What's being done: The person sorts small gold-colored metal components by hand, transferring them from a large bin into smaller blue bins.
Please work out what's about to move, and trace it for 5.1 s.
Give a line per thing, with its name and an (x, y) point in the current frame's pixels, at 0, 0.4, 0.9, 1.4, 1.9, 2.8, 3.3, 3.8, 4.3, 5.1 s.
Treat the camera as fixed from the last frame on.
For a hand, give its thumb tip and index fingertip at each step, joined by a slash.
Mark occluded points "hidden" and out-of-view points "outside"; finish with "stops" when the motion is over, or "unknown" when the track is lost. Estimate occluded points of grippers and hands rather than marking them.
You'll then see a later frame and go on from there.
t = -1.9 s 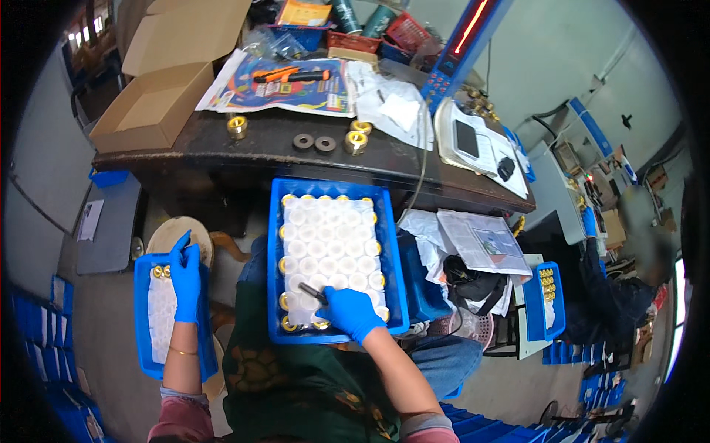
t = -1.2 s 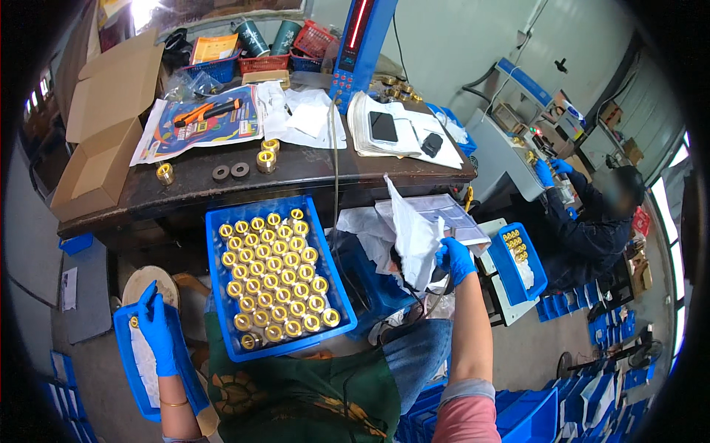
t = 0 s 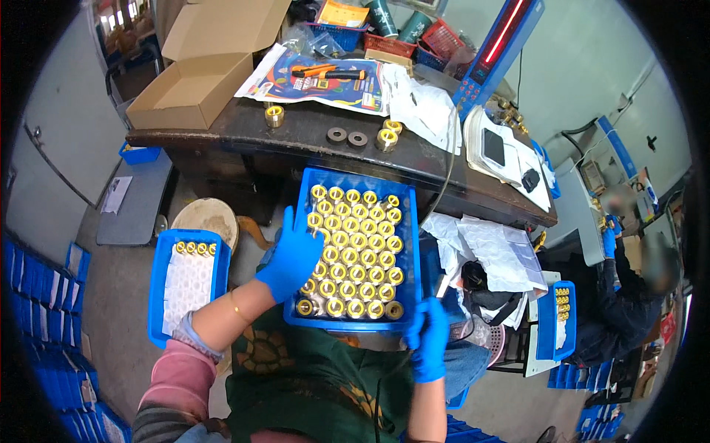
metal gauge probe with cable: (443, 288) (367, 291) (366, 286) (375, 296) (361, 289) (399, 275) (388, 277) (376, 271) (360, 284) (346, 289)
round brass fitting: hidden hidden (362, 274) (369, 284) (351, 281) (167, 257) (171, 245) stops
round brass fitting: (323, 236) (323, 236) (323, 236) (323, 236) (323, 236) (323, 236) (323, 236) (340, 244) (366, 256) (347, 280)
left hand: (319, 251)/(324, 235) (325, 247)/(337, 223) (361, 286)/(371, 264) (365, 300)/(365, 273) (362, 301)/(358, 256) (173, 248)/(168, 253) (202, 231)/(194, 227) (329, 237)/(327, 238) (367, 264)/(373, 241) (360, 294)/(361, 266)
right hand: (432, 303)/(424, 315) (368, 309)/(351, 319) (361, 307)/(347, 316) (353, 310)/(360, 307) (349, 309)/(348, 303) (389, 288)/(383, 298) (381, 291)/(380, 302) (368, 288)/(371, 292) (352, 299)/(350, 300) (340, 305)/(347, 308)

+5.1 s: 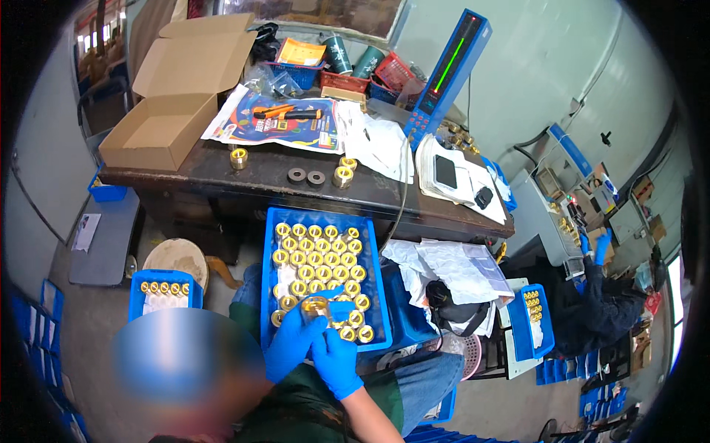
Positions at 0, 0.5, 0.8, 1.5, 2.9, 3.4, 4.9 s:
metal gauge probe with cable: (315, 318) (307, 322) (363, 300) (363, 299) hidden (340, 313) (357, 297)
round brass fitting: (315, 309) (290, 298) (181, 271) (181, 299) stops
round brass fitting: (281, 256) (281, 256) (281, 256) (281, 256) (322, 302) (332, 303) (169, 300)
left hand: (329, 321)/(326, 295) (299, 312)/(289, 285) (190, 275)/(173, 257) (186, 296)/(171, 280) (338, 312)/(335, 287) (335, 322)/(332, 286) (231, 263)/(231, 242)
right hand: (312, 334)/(319, 336) (302, 333)/(309, 335) (355, 314)/(355, 316) (357, 311)/(354, 323) (317, 328)/(325, 328) (325, 329)/(329, 329) (350, 314)/(347, 323)

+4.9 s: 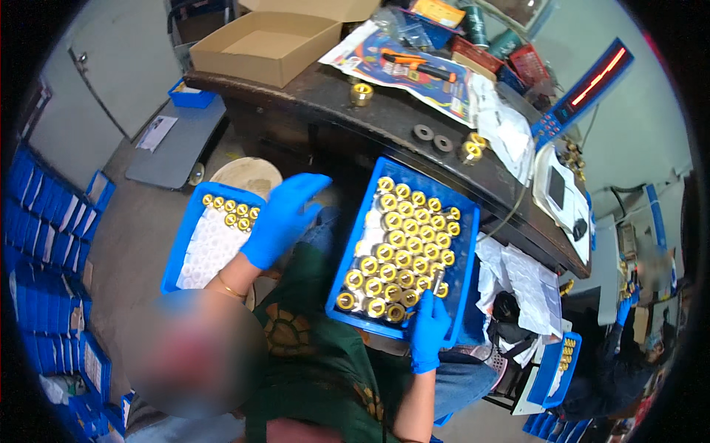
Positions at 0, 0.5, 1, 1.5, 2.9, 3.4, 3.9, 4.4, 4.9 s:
metal gauge probe with cable: (437, 281) (430, 280) (422, 291) hidden (447, 282) (441, 282) (421, 281) (425, 289) (429, 297)
round brass fitting: (392, 220) (408, 246) (429, 279) (412, 284) (209, 216) (217, 217) stops
round brass fitting: (387, 202) (387, 202) (387, 202) (387, 202) hidden hidden (435, 241) (417, 281) (440, 291)
left hand: (318, 203)/(326, 179) (392, 210)/(390, 210) (426, 289)/(435, 268) (424, 301)/(430, 275) (215, 212)/(209, 214) (385, 204)/(382, 200) (432, 236)/(434, 230) (429, 299)/(433, 270) (424, 308)/(437, 270)
right hand: (424, 297)/(416, 304) (418, 294)/(413, 305) (408, 302)/(397, 310) (392, 306)/(395, 306) (439, 291)/(424, 306) (430, 293)/(419, 302) (413, 296)/(407, 305) (398, 302)/(399, 301) (407, 308)/(405, 308)

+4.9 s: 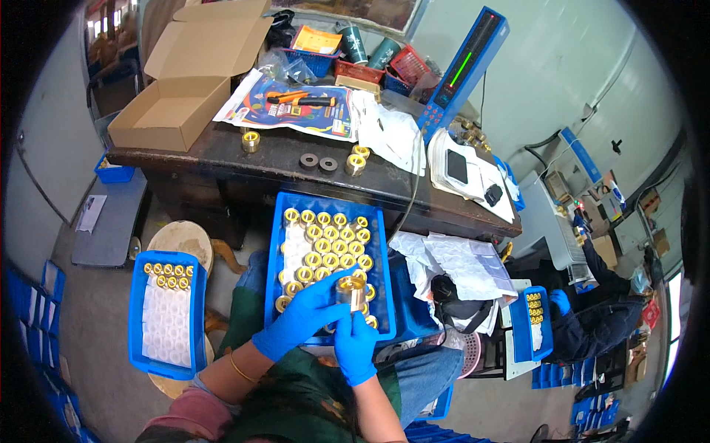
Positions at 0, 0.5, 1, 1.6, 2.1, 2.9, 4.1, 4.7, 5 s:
metal gauge probe with cable: (356, 301) (316, 295) (359, 291) (354, 294) (347, 291) (340, 289) (366, 286) (362, 289) (358, 291)
round brass fitting: (351, 289) (290, 264) (148, 282) stops
round brass fitting: (307, 217) (307, 217) (307, 217) (307, 217) (316, 236) (336, 281) (171, 264) (188, 295) (188, 296)
left hand: (346, 309)/(350, 275) (299, 278)/(291, 250) (154, 273)/(148, 274) (210, 229)/(207, 218) (315, 230)/(314, 230) (350, 293)/(350, 269) (181, 270)/(168, 252) (191, 295)/(185, 279) (288, 234)/(290, 218)
right hand: (339, 316)/(338, 317) (316, 312)/(323, 314) (354, 303)/(350, 316) (347, 309)/(347, 318) (340, 305)/(344, 316) (333, 308)/(338, 309) (360, 298)/(353, 310) (357, 300)/(350, 317) (351, 302)/(348, 317)

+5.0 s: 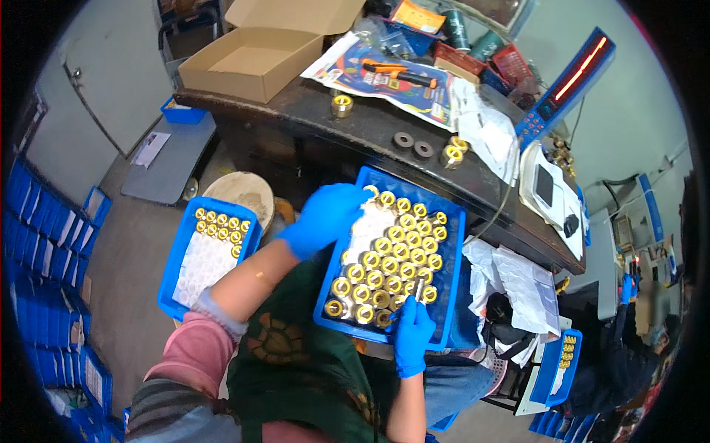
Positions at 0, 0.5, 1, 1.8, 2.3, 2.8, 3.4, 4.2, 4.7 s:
metal gauge probe with cable: (419, 290) (410, 288) (411, 293) (401, 298) (435, 292) (433, 291) (421, 293) (405, 289) hidden
round brass fitting: hidden (406, 221) (411, 284) (401, 285) (252, 227) (219, 245) stops
round brass fitting: (371, 193) (371, 193) (371, 193) (371, 193) (371, 193) (371, 193) (384, 225) (405, 281) (395, 293)
left hand: (362, 213)/(367, 196) (396, 221)/(390, 216) (414, 297)/(422, 277) (403, 312)/(405, 261) (263, 234)/(255, 219) (229, 243)/(218, 241) (383, 197)/(378, 199) (413, 304)/(425, 276) (413, 315)/(422, 284)
right hand: (409, 300)/(400, 314) (402, 302)/(396, 311) (394, 305)/(383, 316) (378, 311)/(381, 310) (426, 301)/(415, 311) (426, 300)/(413, 314) (411, 304)/(404, 313) (389, 306)/(387, 310) (377, 313)/(381, 315)

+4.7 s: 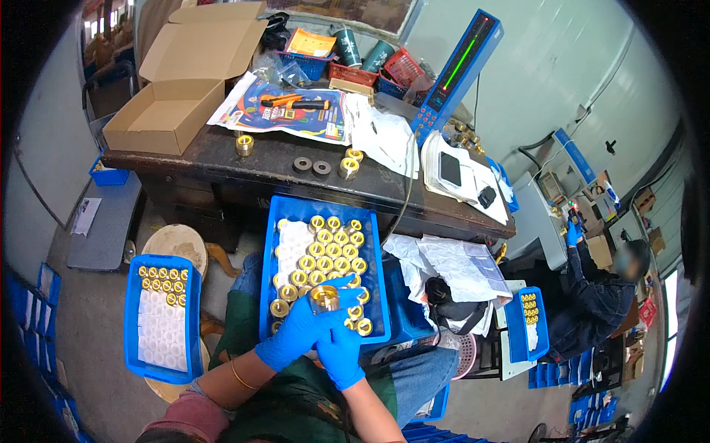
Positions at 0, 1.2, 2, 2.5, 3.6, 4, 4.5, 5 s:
metal gauge probe with cable: hidden (361, 290) (351, 295) (341, 293) (339, 300) (321, 299) (357, 292) (351, 295)
round brass fitting: (324, 299) (157, 304) (160, 299) stops
round brass fitting: (317, 221) (317, 221) (319, 224) (337, 239) (334, 290) (260, 263) (145, 300) (150, 295)
left hand: (345, 314)/(347, 286) (164, 299)/(155, 300) (328, 232)/(321, 223) (334, 243)/(336, 238) (342, 306)/(333, 267) (267, 277)/(258, 255) (150, 293)/(142, 295) (192, 253)/(183, 241)
right hand: (316, 323)/(321, 324) (357, 300)/(349, 316) (342, 308)/(341, 319) (339, 308)/(336, 321) (327, 316)/(328, 319) (318, 317)/(324, 317) (352, 303)/(347, 318) (344, 310)/(343, 319)

